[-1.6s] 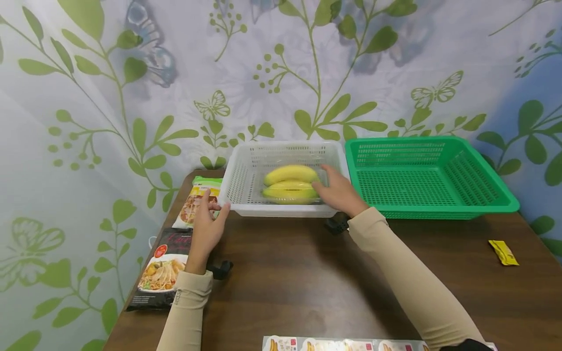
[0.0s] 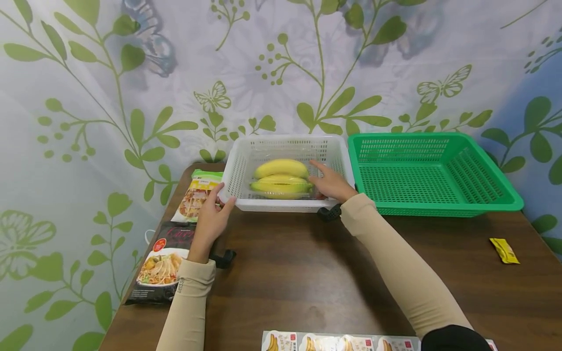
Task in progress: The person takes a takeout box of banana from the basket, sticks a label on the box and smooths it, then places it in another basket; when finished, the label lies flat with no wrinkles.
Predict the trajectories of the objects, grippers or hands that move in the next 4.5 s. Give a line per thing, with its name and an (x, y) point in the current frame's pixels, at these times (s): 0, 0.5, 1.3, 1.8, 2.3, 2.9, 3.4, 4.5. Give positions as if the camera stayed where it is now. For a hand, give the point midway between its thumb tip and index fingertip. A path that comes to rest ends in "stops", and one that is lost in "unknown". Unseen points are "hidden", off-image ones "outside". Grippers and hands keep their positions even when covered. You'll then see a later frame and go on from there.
clear plastic takeout box of bananas: (282, 177) (282, 177) (283, 174) (282, 167) (282, 161) (285, 163) (294, 191) (334, 261)
right hand: (314, 168) (313, 167) (315, 162) (318, 158) (323, 152) (337, 157) (357, 184) (396, 265)

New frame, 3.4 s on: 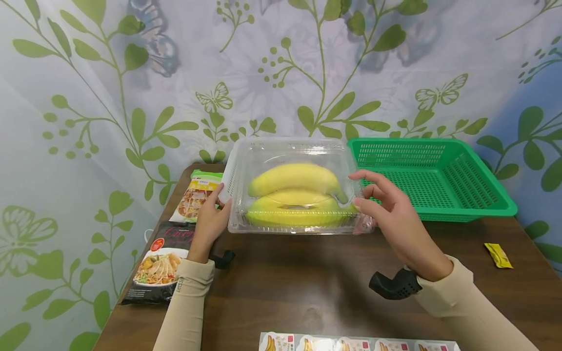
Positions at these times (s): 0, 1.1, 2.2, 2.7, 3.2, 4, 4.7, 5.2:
clear plastic takeout box of bananas: (296, 192) (333, 262) (331, 266) stops
left hand: (230, 191) (232, 191) (231, 191) (224, 188) (243, 219) (283, 309) (278, 342) (288, 346)
right hand: (357, 187) (394, 267) (382, 269) stops

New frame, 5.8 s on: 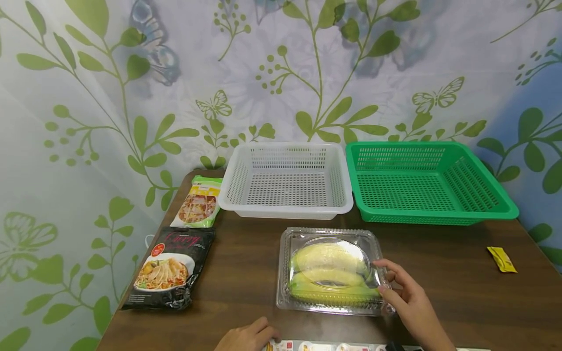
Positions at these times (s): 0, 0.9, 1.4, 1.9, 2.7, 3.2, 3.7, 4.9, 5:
white banana label sticker: (282, 346) (283, 347) (282, 343) (284, 345) (280, 344) (280, 343) (278, 336) (305, 276) (309, 273)
left hand: outside outside outside outside (288, 349) (287, 343) (280, 334) (309, 277) (314, 274)

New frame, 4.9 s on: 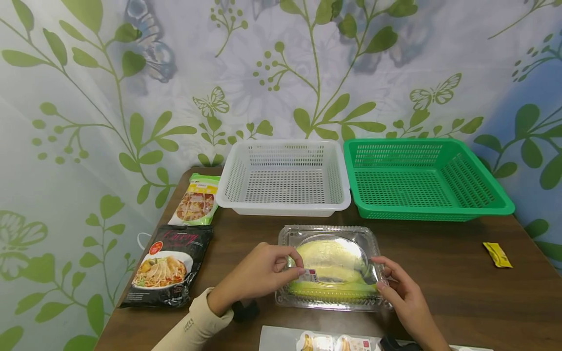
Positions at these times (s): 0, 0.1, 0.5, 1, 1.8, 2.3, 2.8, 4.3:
white banana label sticker: (303, 273) (307, 270) (326, 267) (330, 261) stops
left hand: (307, 275) (312, 271) (331, 265) (338, 257) (340, 254) (339, 251) (318, 237) (286, 253)
right hand: (379, 270) (380, 270) (380, 269) (379, 269) (379, 270) (379, 270) (379, 270) (400, 257)

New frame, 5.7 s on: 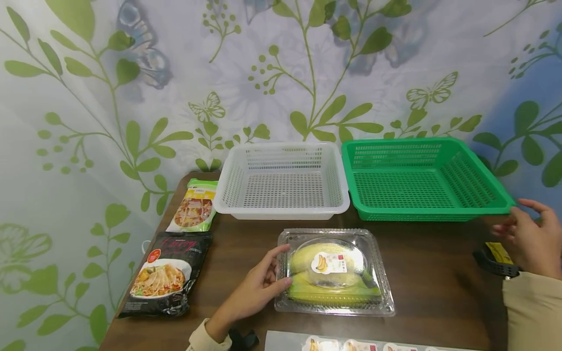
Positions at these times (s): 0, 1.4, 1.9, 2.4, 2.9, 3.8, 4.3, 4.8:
clear plastic takeout box of bananas: (331, 271) (331, 270) (329, 267) (345, 265) (364, 248) (387, 211) (390, 196) (393, 180)
white banana label sticker: (329, 262) (330, 261) (329, 259) (344, 255) (361, 236) (377, 199) (384, 182) (385, 166)
left hand: (294, 263) (294, 258) (291, 252) (299, 244) (314, 229) (330, 197) (339, 180) (345, 167)

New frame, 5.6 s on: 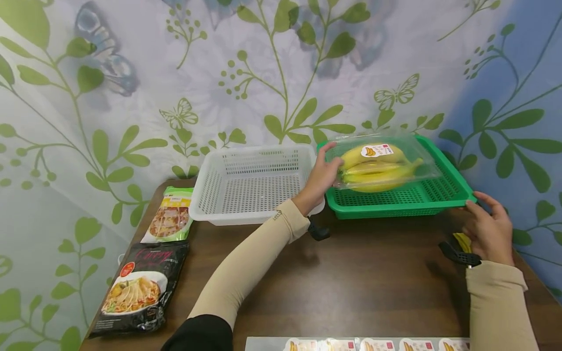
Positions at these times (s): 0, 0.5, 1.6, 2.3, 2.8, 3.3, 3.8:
clear plastic takeout box of bananas: (381, 164) (387, 173) (390, 178) stops
white banana label sticker: (377, 150) (387, 161) (391, 169) stops
left hand: (344, 150) (358, 153) (368, 161) (367, 168) (362, 165) (364, 157) (336, 173)

